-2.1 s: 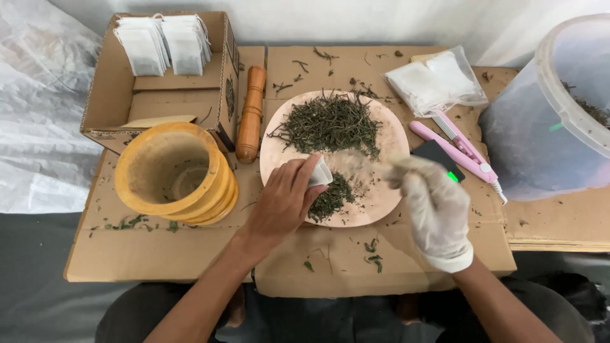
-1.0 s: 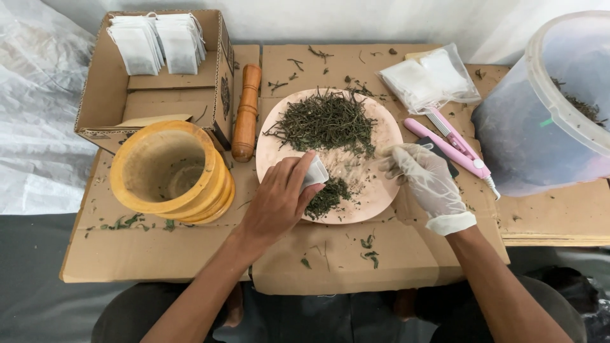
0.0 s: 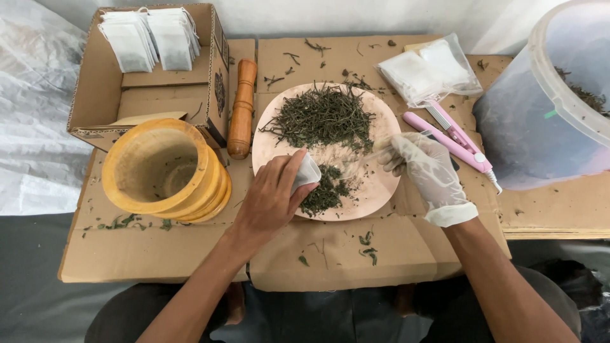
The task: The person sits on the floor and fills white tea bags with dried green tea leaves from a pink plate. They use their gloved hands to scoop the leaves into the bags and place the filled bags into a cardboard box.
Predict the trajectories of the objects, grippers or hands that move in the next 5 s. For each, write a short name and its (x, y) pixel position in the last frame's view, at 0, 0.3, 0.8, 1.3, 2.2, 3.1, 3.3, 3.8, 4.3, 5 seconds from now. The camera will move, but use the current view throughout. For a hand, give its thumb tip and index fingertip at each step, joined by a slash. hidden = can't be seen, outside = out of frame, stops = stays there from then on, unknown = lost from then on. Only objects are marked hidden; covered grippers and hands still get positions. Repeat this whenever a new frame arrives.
white tea bag: (307, 171) (310, 174) (309, 170) (307, 168) (301, 179) (329, 174) (331, 177) (337, 177) (338, 175) (332, 185)
clear plastic spoon: (362, 159) (368, 150) (333, 166) (358, 158) (360, 174) hidden hidden hidden hidden hidden
left hand: (317, 187)/(306, 149) (321, 188)/(310, 151) (320, 182)/(310, 147) (312, 180)/(305, 148) (311, 186)/(304, 155) (313, 184)/(313, 179) (316, 189)/(314, 187) (318, 187)/(319, 185) (325, 192)/(321, 180) (328, 195)/(322, 186)
right hand: (392, 138)/(383, 144) (405, 132)/(392, 135) (353, 168)/(345, 161) (391, 164)/(381, 154) (374, 186)/(374, 174) (329, 178)/(333, 160) (339, 176)/(345, 168) (319, 194)/(318, 180) (316, 195)/(323, 179) (325, 193)/(325, 180)

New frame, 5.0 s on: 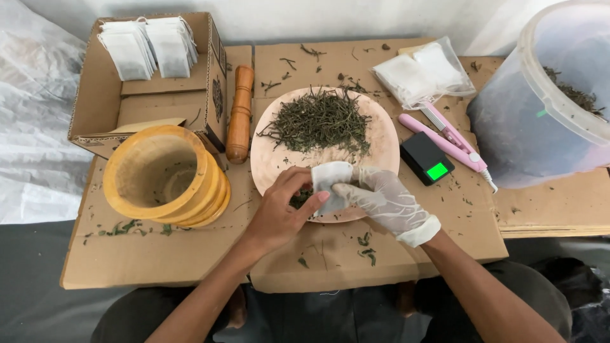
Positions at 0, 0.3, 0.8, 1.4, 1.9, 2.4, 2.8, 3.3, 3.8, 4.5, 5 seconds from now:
white tea bag: (332, 185) (321, 185) (326, 189) (319, 182) (317, 188) (312, 196) (312, 189) (314, 192) (316, 193) (315, 189) (296, 175)
left hand: (328, 194)/(322, 186) (322, 193)/(313, 189) (323, 197)/(316, 196) (320, 191)/(314, 184) (315, 182)/(314, 182) (313, 182)/(311, 168) (317, 184)/(317, 180) (312, 182)/(316, 182) (333, 204)/(324, 169) (327, 198)/(319, 176) (299, 172)/(298, 159)
right hand: (325, 193)/(325, 180) (334, 173)/(334, 157) (329, 187)/(330, 170) (337, 175)/(332, 159) (335, 177)/(331, 162) (328, 214)/(323, 189) (327, 217)/(321, 186) (317, 212)/(311, 185) (322, 204)/(323, 186) (361, 189)/(364, 174) (360, 186)/(367, 179)

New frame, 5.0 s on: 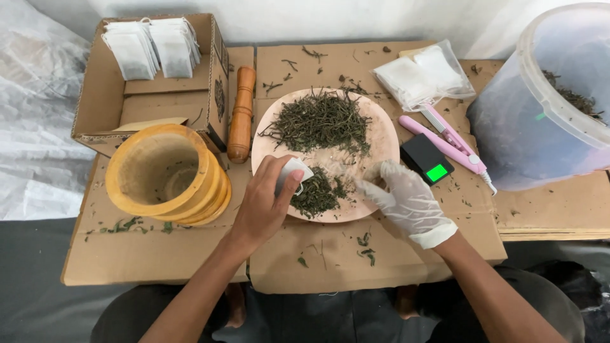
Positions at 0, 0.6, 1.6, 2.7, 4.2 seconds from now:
clear plastic spoon: (351, 175) (339, 157) (363, 160) (354, 166) (354, 190)
left hand: (299, 172)/(298, 159) (298, 174)/(287, 147) (300, 189)/(290, 158) (311, 199)/(300, 169) (302, 181)/(285, 152)
right hand: (359, 187)/(367, 180) (345, 176)/(344, 161) (376, 148)/(378, 146) (375, 148)/(373, 152) (359, 201)/(365, 180)

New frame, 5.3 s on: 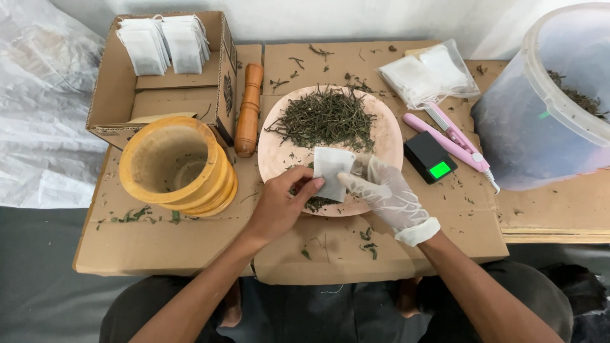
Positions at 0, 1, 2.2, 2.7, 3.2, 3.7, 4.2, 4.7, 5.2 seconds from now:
white tea bag: (332, 173) (352, 171) (334, 170) (323, 178) (300, 162) (301, 169) (309, 181) (317, 187) (320, 191)
clear plastic spoon: hidden hidden hidden hidden (352, 178) (360, 155) (348, 180) (348, 182) (351, 185)
left hand: (322, 180)/(323, 185) (327, 190)/(322, 183) (321, 182)/(321, 187) (319, 185)/(314, 188) (298, 160)/(298, 165) (300, 163)/(301, 162) (311, 168)/(314, 165) (310, 178)/(304, 141) (313, 181)/(309, 149)
right hand: (328, 182)/(332, 164) (332, 187)/(338, 182) (325, 178)/(325, 172) (332, 188)/(333, 177) (359, 192)/(367, 184) (376, 162)/(375, 155) (350, 192)/(346, 180) (340, 192)/(338, 181) (346, 197)/(340, 184)

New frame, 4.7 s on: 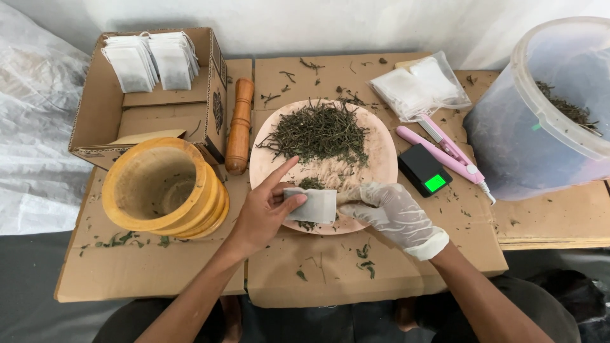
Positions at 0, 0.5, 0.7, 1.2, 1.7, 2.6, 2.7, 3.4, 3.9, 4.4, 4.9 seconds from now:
white tea bag: (311, 205) (313, 208) (310, 207) (304, 203) (307, 201) (306, 198) (309, 202) (301, 196) (306, 198) (301, 189) (335, 200)
left hand: (302, 196)/(296, 158) (306, 199)/(301, 166) (305, 198)/(299, 162) (299, 192)/(292, 162) (301, 191)/(297, 166) (299, 186)/(296, 165) (305, 191)/(301, 171) (292, 188)/(289, 167) (297, 188)/(294, 166) (297, 183)/(295, 169) (321, 208)/(318, 203)
right hand: (334, 210)/(332, 198) (340, 214)/(334, 202) (339, 211)/(334, 198) (349, 206)/(343, 192) (344, 198)/(341, 184) (356, 202)/(349, 191) (351, 202)/(344, 193) (355, 203)/(351, 194) (349, 205)/(345, 194) (346, 203)/(349, 196) (344, 186)/(344, 179)

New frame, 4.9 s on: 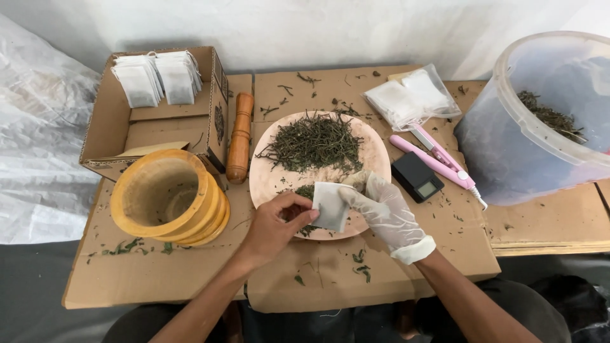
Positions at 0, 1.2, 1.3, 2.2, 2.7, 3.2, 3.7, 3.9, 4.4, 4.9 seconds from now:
white tea bag: (330, 206) (324, 197) (323, 195) (333, 196) (306, 186) (304, 179) (307, 183) stops
stack of empty white tea bags: (394, 105) (394, 105) (394, 105) (394, 105) (394, 105) (394, 105) (394, 105) (394, 105) (389, 103) (377, 101)
left hand: (317, 214)/(314, 209) (315, 209)/(314, 207) (316, 210)/(314, 206) (323, 218)/(316, 200) (305, 202)/(301, 202) (302, 200)/(300, 203) (306, 202)/(301, 205) (306, 201)/(302, 206) (306, 199)/(302, 206) (302, 196)/(302, 204)
right hand: (338, 193)/(338, 186) (317, 218)/(317, 205) (318, 221)/(319, 206) (317, 222)/(328, 216) (379, 187)/(376, 175) (436, 189)/(438, 186) (407, 191)/(416, 161) (408, 175)/(422, 158) (405, 117)/(406, 107) (335, 184)/(335, 172)

